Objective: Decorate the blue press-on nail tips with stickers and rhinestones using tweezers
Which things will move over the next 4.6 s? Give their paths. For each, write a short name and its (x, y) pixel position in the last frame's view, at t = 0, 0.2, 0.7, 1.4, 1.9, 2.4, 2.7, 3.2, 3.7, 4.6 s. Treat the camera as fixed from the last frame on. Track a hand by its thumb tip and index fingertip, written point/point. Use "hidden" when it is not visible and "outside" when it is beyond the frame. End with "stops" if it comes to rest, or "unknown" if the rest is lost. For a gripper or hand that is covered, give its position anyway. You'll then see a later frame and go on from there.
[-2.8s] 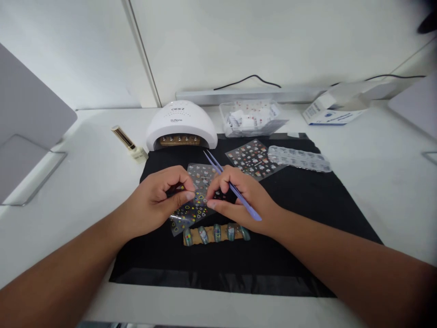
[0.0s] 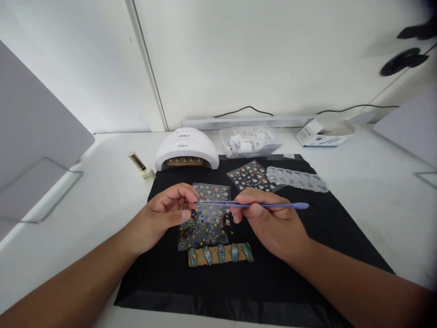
purple tweezers: (253, 205) (253, 205) (253, 200) (259, 197) (286, 198) (301, 221) (295, 219) (285, 217) stops
yellow and blue sticker sheet: (203, 226) (204, 227) (203, 226) (204, 225) (207, 215) stops
wooden strip with blue nail tips: (221, 254) (221, 254) (221, 254) (221, 254) (220, 254) (210, 246) (212, 247) (216, 246) stops
small blue sticker: hidden hidden (200, 202) (207, 203) (222, 213) (248, 244) (249, 251) (246, 252) stops
left hand: (192, 212)/(195, 202) (193, 213)/(195, 203) (192, 215)/(199, 198) (196, 230)/(201, 208) (196, 268)/(197, 246) (186, 249)/(189, 242) (203, 257)/(209, 227) (223, 263)/(234, 256) (225, 264)/(240, 257) (224, 261)/(240, 256)
right hand: (248, 207)/(241, 200) (250, 206)/(241, 199) (252, 201)/(248, 193) (257, 193)/(253, 189) (278, 189)/(284, 185) (296, 211)/(301, 212) (284, 215)/(287, 213) (272, 215)/(275, 212) stops

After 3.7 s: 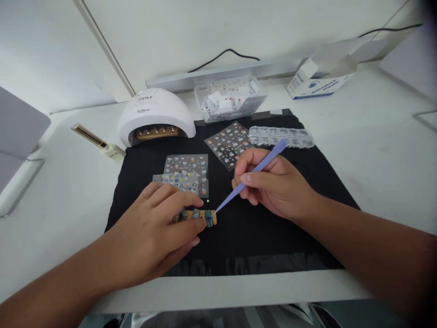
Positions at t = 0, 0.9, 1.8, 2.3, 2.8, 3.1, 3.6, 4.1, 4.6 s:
purple tweezers: (251, 177) (251, 176) (252, 176) (252, 176) (257, 169) (259, 167) (276, 151) (282, 146) (283, 144)
left hand: (192, 232)/(207, 224) (191, 229)/(208, 223) (193, 227)/(209, 219) (195, 228)/(210, 220) (199, 231)/(215, 218) (198, 231)/(217, 217) (198, 216)/(215, 217) (188, 212)/(210, 209) (165, 172)/(169, 162)
right hand: (237, 178)/(241, 174) (237, 178)/(240, 173) (237, 180)/(239, 175) (239, 175)/(241, 171) (249, 164)/(251, 160) (250, 164)/(252, 159) (262, 144)/(270, 146) (271, 138)/(279, 138) (258, 144)/(262, 142)

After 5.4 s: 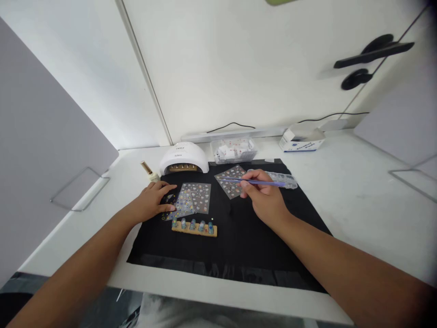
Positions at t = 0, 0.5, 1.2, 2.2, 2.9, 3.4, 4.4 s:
purple tweezers: (254, 182) (253, 182) (251, 184) (213, 184) (221, 192) (217, 196) (218, 203)
yellow and blue sticker sheet: (177, 206) (160, 202) (160, 202) (160, 202) (160, 202) (160, 202) hidden
left hand: (175, 206)/(176, 186) (159, 190)/(166, 184) (190, 208)/(195, 182) (192, 207)/(194, 178) (184, 191)/(183, 169) (181, 186)/(181, 175) (180, 191)/(180, 180)
right hand: (240, 181)/(244, 180) (239, 180)/(243, 180) (239, 183)/(242, 183) (212, 179)/(210, 182) (224, 192)/(215, 190) (218, 197)/(206, 196) (222, 206)/(206, 198)

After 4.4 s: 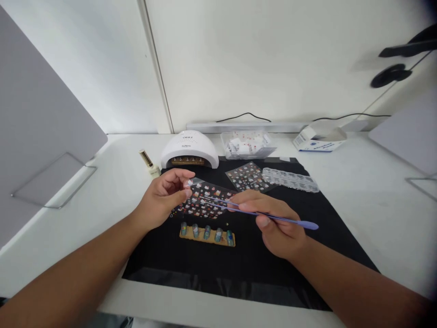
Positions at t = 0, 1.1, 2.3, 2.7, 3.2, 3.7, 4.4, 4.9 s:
purple tweezers: (256, 213) (258, 212) (272, 230) (274, 232) (274, 232) (280, 227) (283, 229) (278, 223)
white and pink cartoon sticker sheet: (206, 200) (209, 200) (214, 208) (214, 210) (215, 210) (217, 213) stops
left hand: (193, 191)/(194, 176) (191, 186)/(192, 178) (199, 211)/(216, 202) (201, 210)/(215, 201) (202, 212)/(217, 202) (202, 214)/(216, 208) (204, 215)/(215, 213) (203, 214)/(213, 206)
right hand: (259, 217)/(240, 207) (261, 217)/(243, 206) (276, 243)/(250, 225) (278, 245)/(250, 228) (281, 247)/(253, 228) (286, 233)/(260, 220) (286, 236)/(262, 222) (280, 222)/(262, 216)

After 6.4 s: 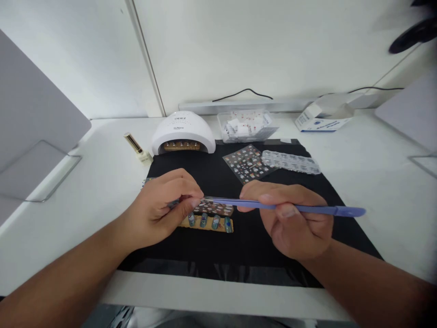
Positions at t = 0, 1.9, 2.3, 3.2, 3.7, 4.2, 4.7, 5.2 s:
purple tweezers: (281, 207) (278, 210) (274, 209) (273, 209) (273, 209) (271, 211) (273, 211) (276, 207)
white and pink cartoon sticker sheet: (209, 206) (208, 196) (208, 193) (213, 185) stops
left hand: (196, 202)/(203, 202) (195, 192)/(193, 195) (193, 188)/(191, 192) (180, 175)/(183, 169) (183, 200)/(191, 194) (185, 203)/(193, 196) (187, 203)/(195, 197) (188, 201)/(198, 188)
right hand: (280, 204)/(261, 200) (280, 225)/(255, 221) (273, 227)/(249, 221) unknown

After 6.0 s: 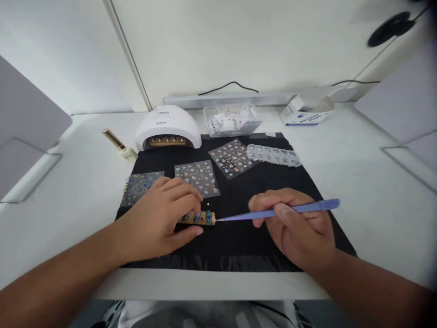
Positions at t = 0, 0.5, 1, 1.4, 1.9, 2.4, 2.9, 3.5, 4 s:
purple tweezers: (279, 212) (267, 206) (268, 206) (268, 206) (268, 205) (269, 205) (269, 205) (275, 199) (280, 191)
left hand: (198, 225)/(196, 216) (208, 226)/(204, 219) (210, 225)/(206, 219) (210, 222)/(208, 217) (210, 222)/(208, 218) (204, 221)/(211, 222) (205, 219)/(210, 223) (204, 219)/(212, 222) (205, 222)/(211, 220)
right hand: (280, 199)/(266, 201) (260, 198)/(250, 202) (256, 199)/(248, 201) (256, 199)/(248, 200) (256, 201)/(249, 200) (256, 201)/(249, 201) (254, 200)/(249, 199) (261, 189)/(258, 194) (270, 180)/(266, 186)

